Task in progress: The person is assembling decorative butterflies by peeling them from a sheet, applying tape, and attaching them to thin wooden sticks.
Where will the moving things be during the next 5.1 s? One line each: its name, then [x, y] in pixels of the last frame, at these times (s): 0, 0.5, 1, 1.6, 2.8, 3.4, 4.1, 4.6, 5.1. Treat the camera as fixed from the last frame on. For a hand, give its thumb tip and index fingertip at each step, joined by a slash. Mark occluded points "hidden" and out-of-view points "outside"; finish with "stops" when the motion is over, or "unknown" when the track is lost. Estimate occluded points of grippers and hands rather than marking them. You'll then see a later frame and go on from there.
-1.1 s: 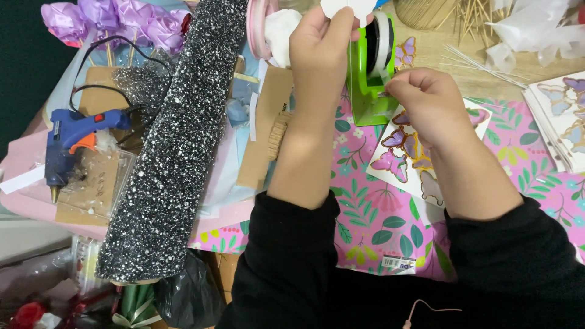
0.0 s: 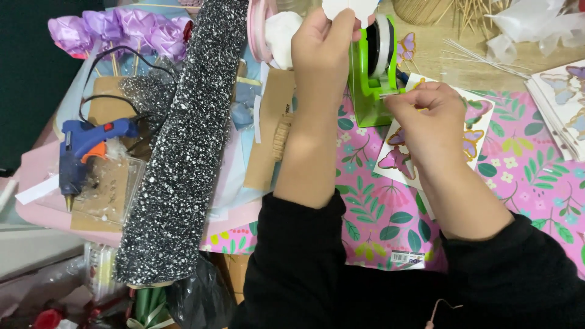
white-backed paper butterfly: [350, 7] outside [346, 5] [346, 7] [433, 49] [425, 55] [426, 51] [428, 53] [433, 46]
thin white stick: hidden [351, 63] [354, 73] [353, 81] hidden hidden hidden hidden hidden
piece of clear tape: [388, 94] [392, 98] [389, 100] [389, 98] [439, 65] [426, 72] hidden hidden hidden
left hand: [350, 18]/[359, 23] [348, 16]/[359, 22] [350, 19]/[360, 26] [348, 21]/[356, 29] [426, 66]/[417, 83] [417, 72]/[399, 86] [417, 69]/[404, 84] [412, 70]/[406, 83] [425, 61]/[412, 67]
right hand: [386, 98]/[386, 104] [389, 102]/[385, 111] [389, 105]/[384, 116] [387, 104]/[384, 111] [451, 64]/[449, 64] [441, 61]/[439, 63] [436, 57]/[434, 59] [439, 61]/[435, 62] [436, 52]/[459, 44]

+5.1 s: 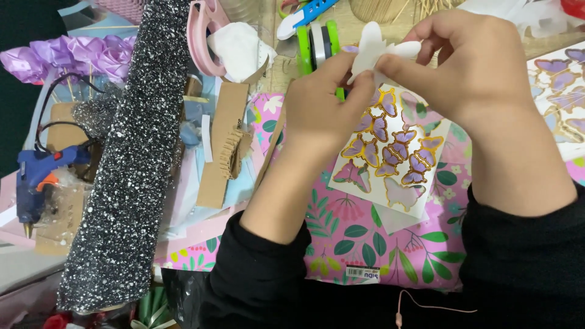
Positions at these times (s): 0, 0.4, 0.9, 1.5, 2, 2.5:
white-backed paper butterfly: [378, 55] [382, 58] [391, 54] [402, 48] stops
thin white stick: hidden [380, 70] [384, 74] stops
left hand: [365, 75]/[355, 80] [371, 76]/[361, 94] [373, 75]/[384, 78] [382, 84]/[383, 83] [378, 77]/[380, 86] [377, 78]/[381, 90]
right hand: [386, 60]/[412, 49] [402, 50]/[399, 47] [400, 50]/[400, 51] [415, 37]/[414, 45] [411, 45]/[411, 47] [409, 49]/[406, 49]

